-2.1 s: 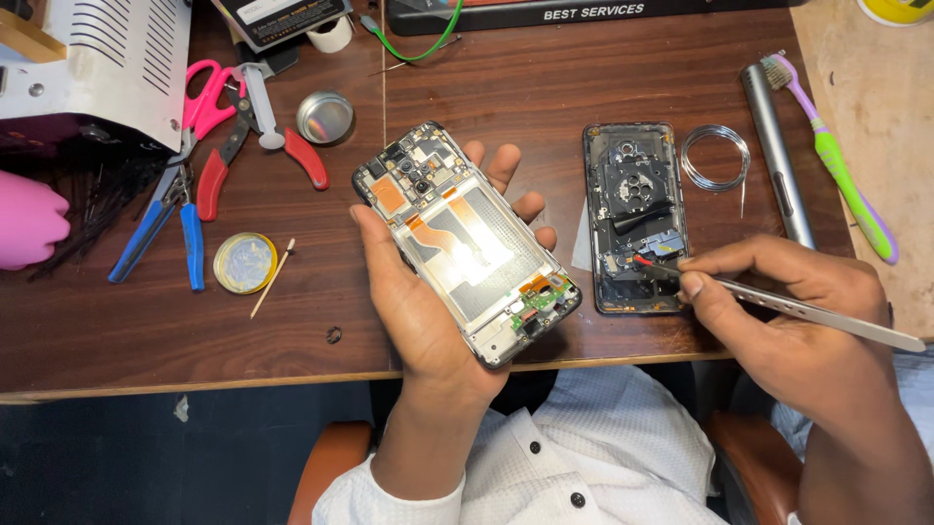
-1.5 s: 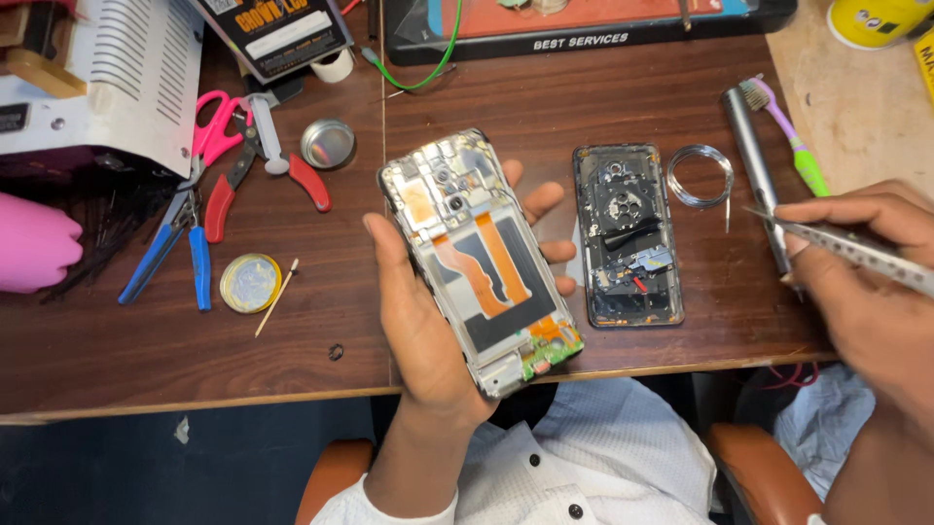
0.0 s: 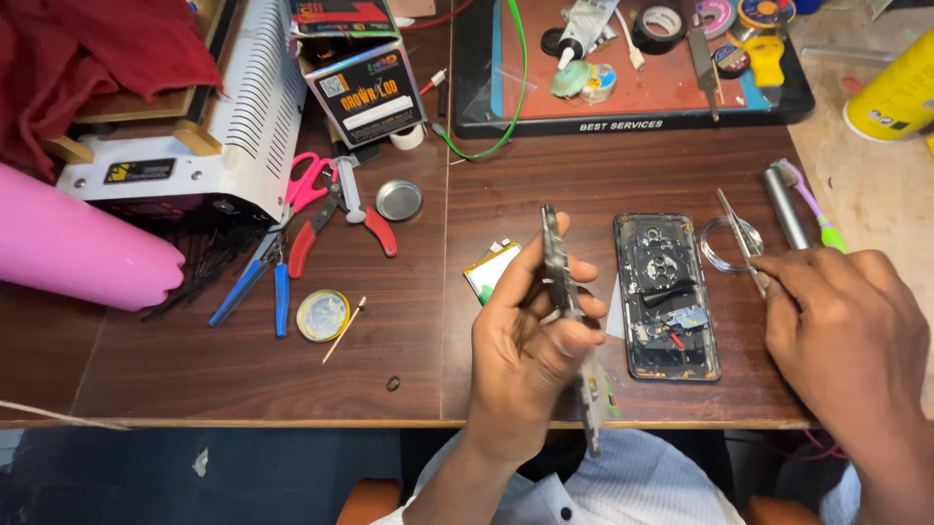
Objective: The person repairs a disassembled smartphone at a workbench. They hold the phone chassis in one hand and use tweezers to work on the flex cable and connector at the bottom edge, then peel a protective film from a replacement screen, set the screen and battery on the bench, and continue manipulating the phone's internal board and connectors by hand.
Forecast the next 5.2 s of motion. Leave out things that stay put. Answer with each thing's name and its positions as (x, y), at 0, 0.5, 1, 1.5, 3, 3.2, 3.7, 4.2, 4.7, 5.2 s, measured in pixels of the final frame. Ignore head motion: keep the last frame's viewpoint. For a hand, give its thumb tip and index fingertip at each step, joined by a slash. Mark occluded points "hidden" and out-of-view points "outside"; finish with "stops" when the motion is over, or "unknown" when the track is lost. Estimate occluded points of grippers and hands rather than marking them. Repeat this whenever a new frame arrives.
smartphone chassis with exposed circuit boards: (571, 321) (626, 298) (574, 317) (559, 330) (517, 305) (497, 306) (452, 285) (454, 286) (493, 297) (507, 303)
phone screen panel with silver back: hidden (599, 321) (557, 352) (554, 363) (520, 337) (510, 342) (431, 295) (429, 327) (428, 349) (442, 357)
left hand: (579, 332)/(566, 224) (674, 357)/(545, 256) (638, 345)/(511, 326) (634, 357)/(509, 343) (573, 353)/(472, 316) (562, 356)/(441, 309) (482, 311)/(377, 244) (404, 305)/(354, 237) (376, 310)/(371, 248) (373, 313)/(387, 248)
right hand: (777, 285)/(762, 274) (688, 359)/(731, 317) (617, 366)/(657, 348) (626, 352)/(597, 321) (568, 315)/(545, 301) (545, 307)/(527, 289) (531, 351)/(518, 297) (525, 350)/(511, 316) (559, 345)/(541, 313) (574, 358)/(557, 330)

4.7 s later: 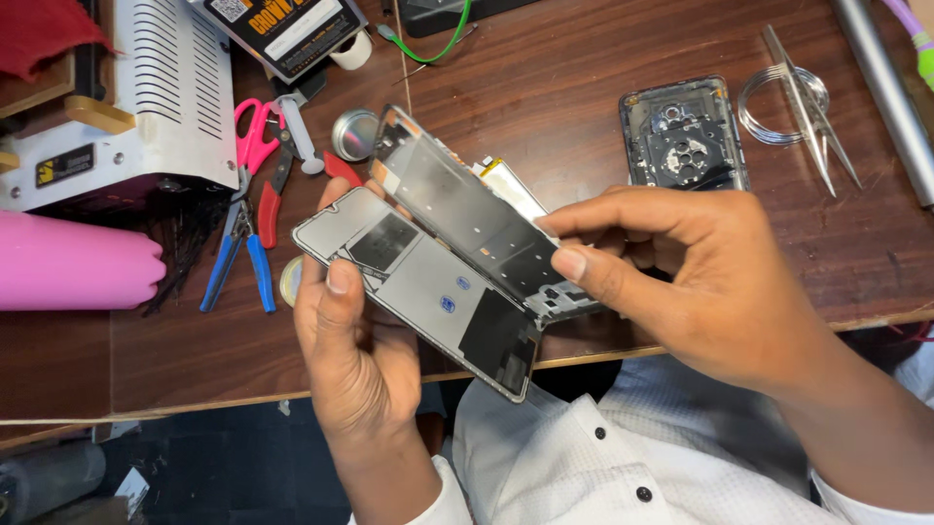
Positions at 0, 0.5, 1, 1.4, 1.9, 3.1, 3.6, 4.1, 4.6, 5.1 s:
smartphone chassis with exposed circuit boards: (482, 222) (503, 224) (537, 221) (556, 219) (563, 227) (593, 170) (592, 175) (609, 177) (654, 154) (639, 159)
phone screen panel with silver back: (420, 292) (437, 298) (448, 311) (461, 312) (454, 298) (481, 235) (473, 230) (472, 236) (477, 213) (488, 208)
left hand: (341, 264)/(339, 189) (339, 269)/(357, 185) (346, 282)/(381, 188) (362, 279)/(394, 182) (344, 276)/(415, 184) (481, 239)/(520, 179) (486, 244)/(519, 178) (497, 258)/(499, 176) (512, 262)/(500, 168) (556, 237)/(529, 161)
right hand: (567, 265)/(542, 229) (589, 274)/(567, 244) (579, 307)/(543, 255) (596, 303)/(558, 229) (582, 317)/(574, 265) (596, 262)/(610, 207) (591, 265)/(606, 218) (600, 268)/(626, 215) (608, 254)/(646, 210) (607, 260)/(640, 217)

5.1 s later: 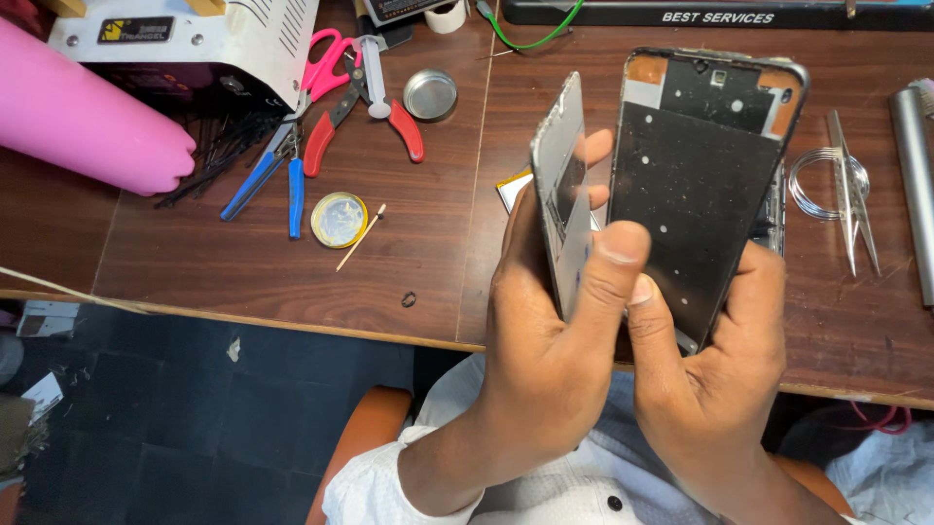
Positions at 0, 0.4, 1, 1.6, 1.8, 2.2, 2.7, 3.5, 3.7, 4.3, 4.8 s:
smartphone chassis with exposed circuit boards: (698, 197) (715, 183) (725, 171) (735, 179) (739, 186) (732, 210) (773, 210) (727, 245) (717, 245) (716, 255) (701, 248)
phone screen panel with silver back: (562, 197) (574, 188) (594, 170) (564, 186) (543, 214) (527, 223) (509, 221) (465, 242) (462, 238) (449, 227) (456, 223)
left hand: (628, 238)/(608, 167) (694, 264)/(625, 145) (695, 228)/(642, 156) (650, 226)/(643, 160) (545, 176)/(609, 148) (400, 162)/(583, 157) (393, 148)/(551, 109) (418, 177)/(489, 169) (450, 200)/(471, 176) (447, 194)/(443, 164) (445, 184)/(414, 136)
right hand: (640, 281)/(682, 250) (659, 282)/(712, 246) (667, 265)/(720, 224) (678, 280)/(729, 202) (687, 283)/(726, 204) (692, 303)/(695, 216) (762, 302)/(728, 235) (706, 324)/(698, 246) (700, 325)/(693, 249) (696, 328)/(693, 258) (837, 267)/(690, 240)

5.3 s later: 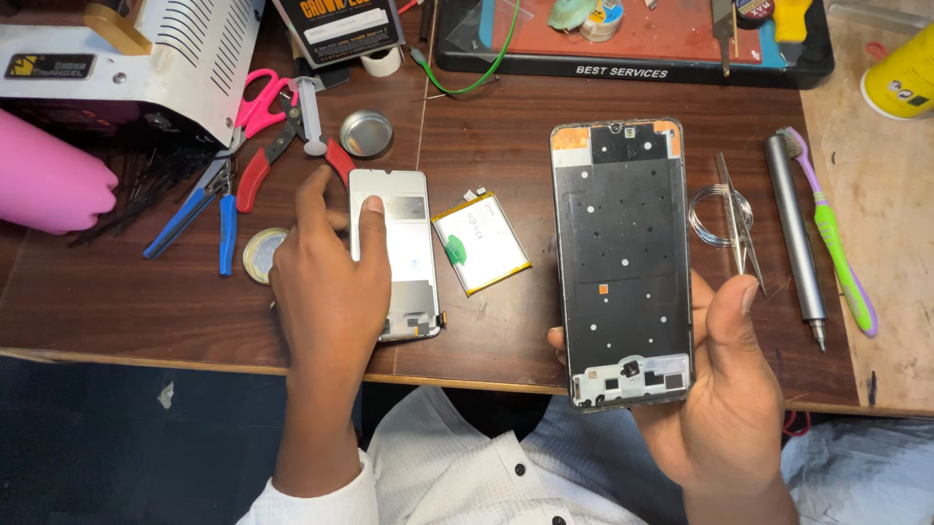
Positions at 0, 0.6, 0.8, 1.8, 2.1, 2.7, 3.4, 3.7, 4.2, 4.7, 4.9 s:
smartphone chassis with exposed circuit boards: (622, 262) (632, 267) (633, 267) (594, 296) (596, 297) (621, 302) (665, 338) (647, 336) (597, 340) (594, 349) (599, 356)
left hand: (374, 203)/(324, 170) (367, 214)/(332, 193) (371, 220)/(333, 199) (555, 253)/(537, 170) (558, 250)/(536, 172) (591, 250)/(571, 200) (630, 286)/(598, 221) (612, 290)/(591, 219) (542, 240)/(580, 206) (553, 306)/(573, 208) (560, 309)/(568, 212)
right hand: (756, 279)/(611, 263) (765, 302)/(617, 258) (761, 307)/(620, 255) (616, 318)/(563, 337) (610, 320)/(556, 338) (621, 339)/(579, 359) (645, 376)/(601, 382) (620, 386)/(592, 388) (622, 373)/(560, 378) (625, 391)/(608, 349) (631, 393)/(614, 351)

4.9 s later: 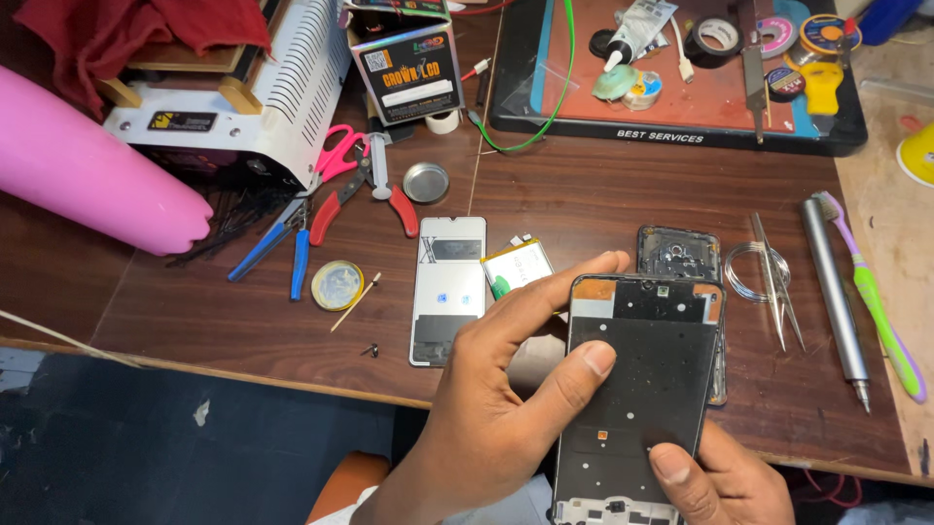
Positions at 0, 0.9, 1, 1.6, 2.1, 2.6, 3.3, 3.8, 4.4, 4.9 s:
smartphone chassis with exposed circuit boards: (635, 404) (619, 398) (607, 408) (599, 406) (587, 373) (573, 356) (575, 365) (568, 358) (570, 361) (584, 367)
left hand: (603, 354)/(611, 266) (576, 350)/(617, 274) (533, 329)/(640, 284) (498, 302)/(676, 303) (492, 275)/(645, 294) (478, 260)/(625, 274) (478, 264)/(636, 285) (462, 280)/(623, 274) (462, 283)/(631, 274) (478, 310)/(629, 294)
right hand: (666, 447)/(649, 403) (594, 482)/(636, 375) (583, 510)/(629, 389) (733, 461)/(737, 395) (724, 458)/(735, 414) (638, 489)/(653, 438) (634, 501)/(643, 487) (689, 423)/(712, 405) (635, 368)/(650, 341) (645, 368)/(655, 356)

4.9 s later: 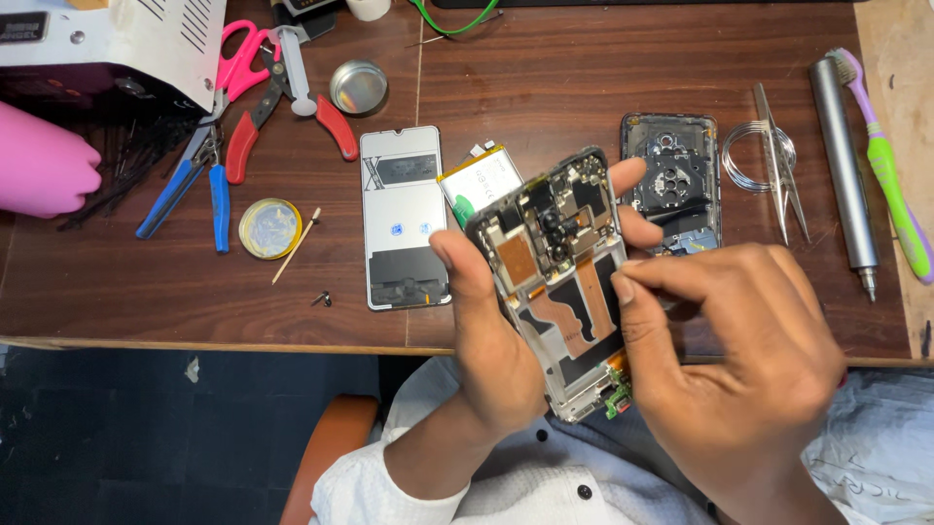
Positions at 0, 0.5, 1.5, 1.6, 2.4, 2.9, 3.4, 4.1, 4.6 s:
smartphone chassis with exposed circuit boards: (562, 284) (572, 303) (575, 306) (579, 305) (566, 277) (556, 263) (510, 296) (497, 342) (517, 342)
left hand: (426, 232)/(610, 193) (437, 256)/(639, 217) (444, 224)/(636, 231) (447, 210)/(637, 227) (433, 183)/(622, 179) (414, 258)/(591, 168) (381, 390)/(477, 176) (378, 414)/(414, 203) (409, 385)/(452, 201)
right hand: (631, 277)/(643, 262) (639, 299)/(652, 289) (636, 314)/(655, 305) (640, 307)/(659, 300) (701, 273)/(698, 234) (543, 363)/(565, 304) (520, 370)/(539, 357) (582, 343)/(608, 334) (588, 276)/(606, 268)

